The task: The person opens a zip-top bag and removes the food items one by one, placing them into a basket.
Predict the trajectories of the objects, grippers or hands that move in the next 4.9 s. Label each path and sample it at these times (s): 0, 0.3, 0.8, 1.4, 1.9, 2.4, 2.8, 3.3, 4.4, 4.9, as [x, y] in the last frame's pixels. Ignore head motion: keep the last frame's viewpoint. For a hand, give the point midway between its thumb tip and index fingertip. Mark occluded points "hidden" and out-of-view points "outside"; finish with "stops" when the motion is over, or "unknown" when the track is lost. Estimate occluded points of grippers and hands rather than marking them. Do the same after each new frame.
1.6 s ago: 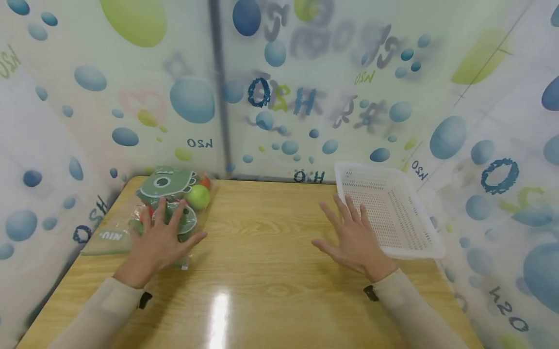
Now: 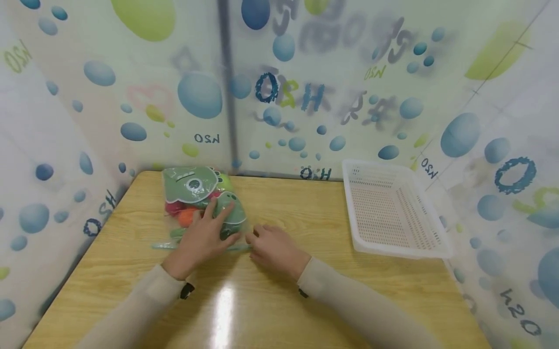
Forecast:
clear zip-top bag with green print: [198, 207] [203, 206] [221, 205] [241, 204] [238, 204] [235, 203] [234, 204] [235, 204] [240, 203] [243, 204]
green chili pepper: [177, 234] [182, 235] hidden hidden hidden [216, 234] [216, 234] hidden [250, 230] [243, 233]
red-orange tomato: [188, 217] [192, 218] [210, 217] [230, 214] [230, 217] [228, 218] [228, 218] [228, 218] [236, 216] [239, 216]
left hand: [231, 220] [236, 227] [242, 228] [259, 229] [275, 234] [272, 232] [268, 231] [260, 232] [234, 236] [214, 235]
right hand: [246, 247] [248, 237] [265, 236] [283, 236] [278, 229] [274, 226] [271, 225] [274, 224] [279, 223] [287, 218]

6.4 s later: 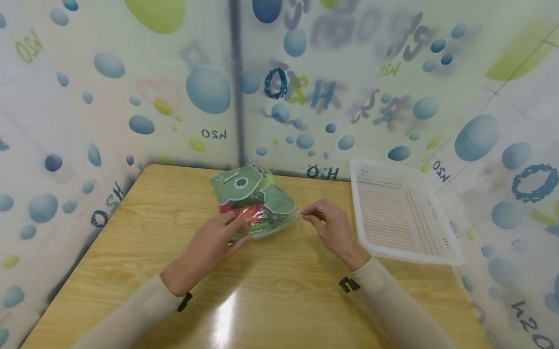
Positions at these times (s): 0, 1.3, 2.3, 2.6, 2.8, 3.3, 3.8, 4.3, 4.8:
dark green avocado: hidden hidden [274, 217] [274, 217] [274, 217] [275, 221] [276, 221] [280, 226] [298, 213]
green chili pepper: [260, 229] [273, 230] [263, 239] stops
red-orange tomato: [252, 214] hidden [260, 223] stops
left hand: [243, 236] [270, 218] [264, 203] [264, 203] [265, 204] [266, 206] [266, 206] stops
right hand: [299, 216] [300, 224] [271, 228] [275, 221] [276, 219] [275, 220] [271, 223] [271, 227] [290, 213]

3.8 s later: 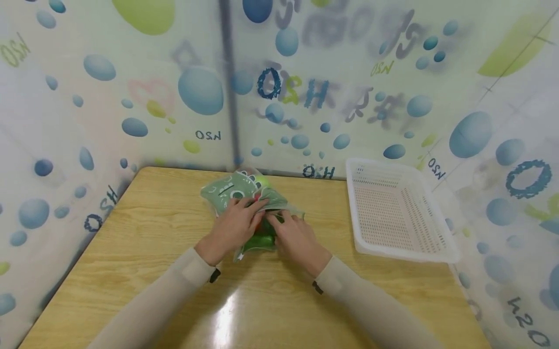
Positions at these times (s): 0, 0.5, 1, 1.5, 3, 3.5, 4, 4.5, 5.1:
dark green avocado: [272, 222] [275, 226] [292, 213] [341, 181] [378, 195] [378, 195] [381, 195] stops
left hand: [261, 207] [259, 207] [257, 207] [253, 209] [252, 211] [252, 210] [254, 211] [253, 218] [249, 221]
right hand: [266, 224] [266, 228] [285, 214] [333, 180] [377, 195] [374, 188] [352, 182] [303, 207] [261, 240]

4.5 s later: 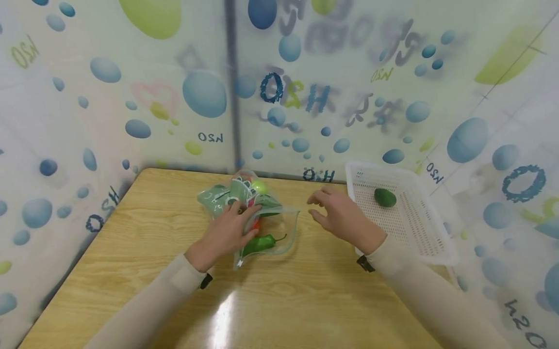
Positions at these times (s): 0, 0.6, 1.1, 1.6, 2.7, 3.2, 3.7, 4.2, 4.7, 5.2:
green chili pepper: [259, 243] [259, 243] [256, 241] [257, 238] [277, 220] [298, 206] [337, 184] [367, 183] [372, 193] [373, 199]
right hand: [305, 209] [262, 241] [257, 240] [264, 231] [286, 214] [307, 204] [344, 187] [373, 191] [376, 200] [376, 205]

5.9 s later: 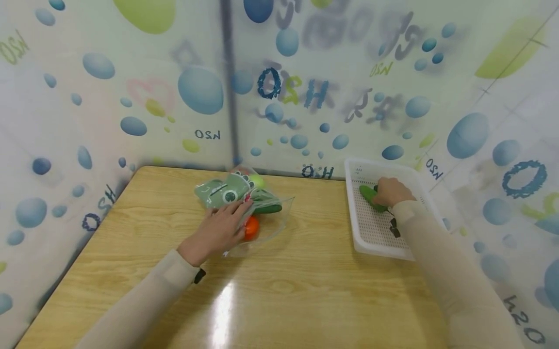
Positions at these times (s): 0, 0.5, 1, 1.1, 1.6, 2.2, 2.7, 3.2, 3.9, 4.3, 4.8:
red-orange tomato: [251, 228] [251, 228] [251, 228] [251, 228] [251, 228] [251, 228] [251, 228] [248, 238] [258, 236] [264, 231] [277, 223]
right hand: [374, 201] [367, 197] [353, 187] [349, 187] [322, 195] [273, 221] [255, 231] [243, 238] [251, 237] [257, 234] [268, 227]

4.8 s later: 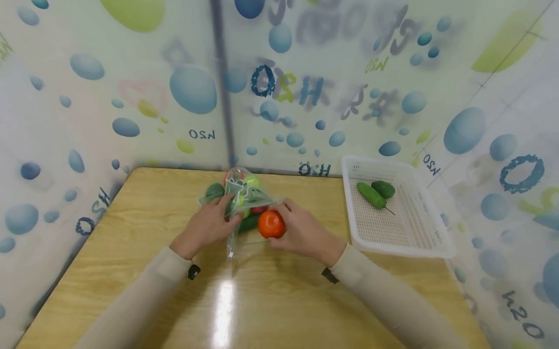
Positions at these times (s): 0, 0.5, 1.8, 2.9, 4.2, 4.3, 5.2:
red-orange tomato: [272, 224] [284, 215] [359, 177] [357, 192] stops
right hand: [264, 227] [278, 217] [352, 177] [350, 190] [300, 195] [292, 200] [257, 225]

